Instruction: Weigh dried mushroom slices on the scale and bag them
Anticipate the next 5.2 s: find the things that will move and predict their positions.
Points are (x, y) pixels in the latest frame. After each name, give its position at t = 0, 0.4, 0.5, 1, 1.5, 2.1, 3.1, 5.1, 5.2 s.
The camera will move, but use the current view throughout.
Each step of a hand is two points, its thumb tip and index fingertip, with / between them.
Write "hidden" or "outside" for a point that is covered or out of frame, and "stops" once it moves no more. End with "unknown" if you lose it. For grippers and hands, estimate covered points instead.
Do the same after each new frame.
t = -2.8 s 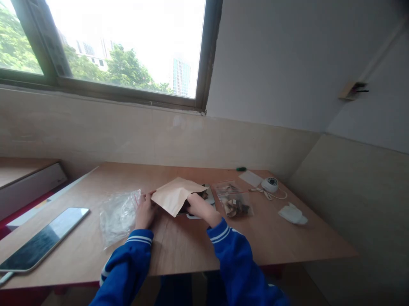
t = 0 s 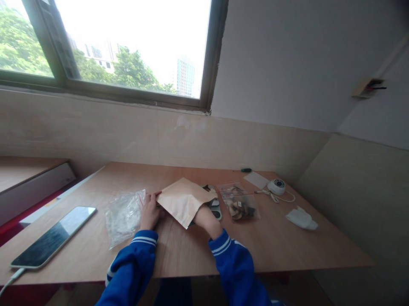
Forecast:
brown paper pouch with red label: (183, 200) (184, 200) (183, 200) (182, 197) (172, 181) (167, 178) (173, 183) (182, 198) (182, 198)
left hand: (161, 203)/(160, 192) (161, 203)/(160, 192) (161, 203)/(160, 192) (161, 203)/(160, 192) (164, 198)/(152, 192) (163, 197)/(150, 191) (161, 200)/(157, 191) (157, 205)/(161, 192) (157, 204)/(161, 191)

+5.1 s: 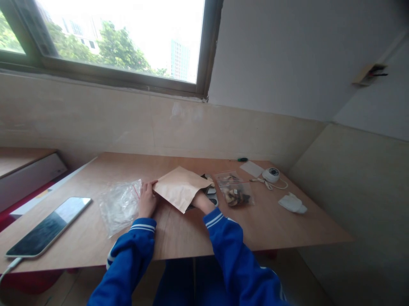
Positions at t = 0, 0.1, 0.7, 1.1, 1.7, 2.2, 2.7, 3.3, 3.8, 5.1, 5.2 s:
brown paper pouch with red label: (180, 187) (179, 187) (174, 176) (169, 169) (167, 169) (163, 167) stops
small clear zip bag: hidden hidden hidden hidden hidden hidden hidden (118, 211) (130, 212) (181, 188) (181, 193)
left hand: (154, 194)/(157, 182) (155, 194)/(157, 181) (159, 191)/(156, 182) (162, 190)/(154, 181) (163, 190)/(154, 181) (159, 189)/(151, 182) (159, 186)/(147, 182) (133, 188)/(130, 186) (142, 206)/(138, 202) (171, 195)/(171, 199) (174, 197)/(174, 200)

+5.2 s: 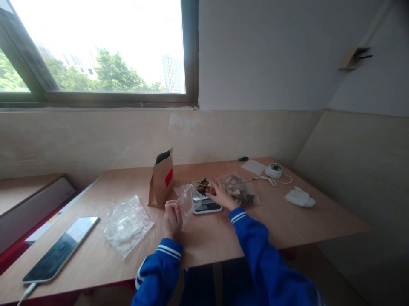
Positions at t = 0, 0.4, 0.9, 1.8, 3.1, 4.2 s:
dried mushroom slices: (204, 187) (204, 187) (192, 190) (201, 190) (179, 201) (185, 203)
left hand: (177, 205)/(177, 208) (173, 206)/(173, 206) (175, 205)/(175, 206) (172, 203)/(173, 203) (163, 204)/(165, 204) (164, 204)/(166, 201)
right hand: (207, 191)/(209, 182) (207, 191)/(210, 184) (190, 192)/(191, 191) (197, 195)/(199, 184) (205, 184)/(203, 176) (199, 195)/(191, 184)

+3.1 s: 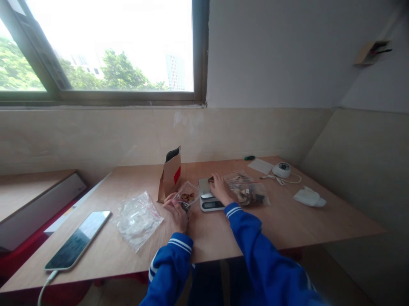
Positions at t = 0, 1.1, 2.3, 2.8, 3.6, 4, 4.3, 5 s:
small clear zip bag: (186, 196) (190, 201) (209, 209) (210, 212) (214, 210) (207, 212) stops
dried mushroom slices: (187, 198) (192, 201) (205, 213) (210, 215) (213, 214) (207, 217) stops
left hand: (173, 201)/(174, 200) (173, 201)/(174, 198) (196, 200)/(195, 203) (196, 200)/(195, 201) (198, 203)/(198, 203) (199, 207)/(200, 205) (198, 207)/(200, 206) (195, 205)/(194, 204)
right hand: (212, 182)/(210, 175) (207, 192)/(200, 181) (223, 205)/(221, 204) (230, 202)/(224, 202) (234, 201)/(233, 197) (202, 204)/(203, 205) stops

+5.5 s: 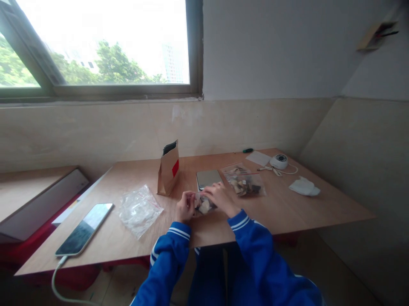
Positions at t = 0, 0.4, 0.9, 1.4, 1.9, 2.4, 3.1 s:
small clear zip bag: (204, 203) (203, 203) (203, 201) (206, 200) (209, 200) (243, 188) (243, 189)
dried mushroom slices: (204, 206) (203, 204) (203, 203) (205, 202) (208, 202) (243, 193) (242, 193)
left hand: (193, 196)/(193, 196) (190, 195)/(190, 194) (190, 195)/(190, 194) (190, 195)/(191, 195) (192, 195)/(193, 198) (189, 194)/(193, 201) (178, 186)/(160, 180)
right hand: (201, 193)/(202, 193) (202, 192)/(202, 193) (208, 190)/(206, 193) (213, 189)/(212, 192) (222, 188)/(220, 192) (257, 181)/(257, 179) (244, 193)/(244, 184)

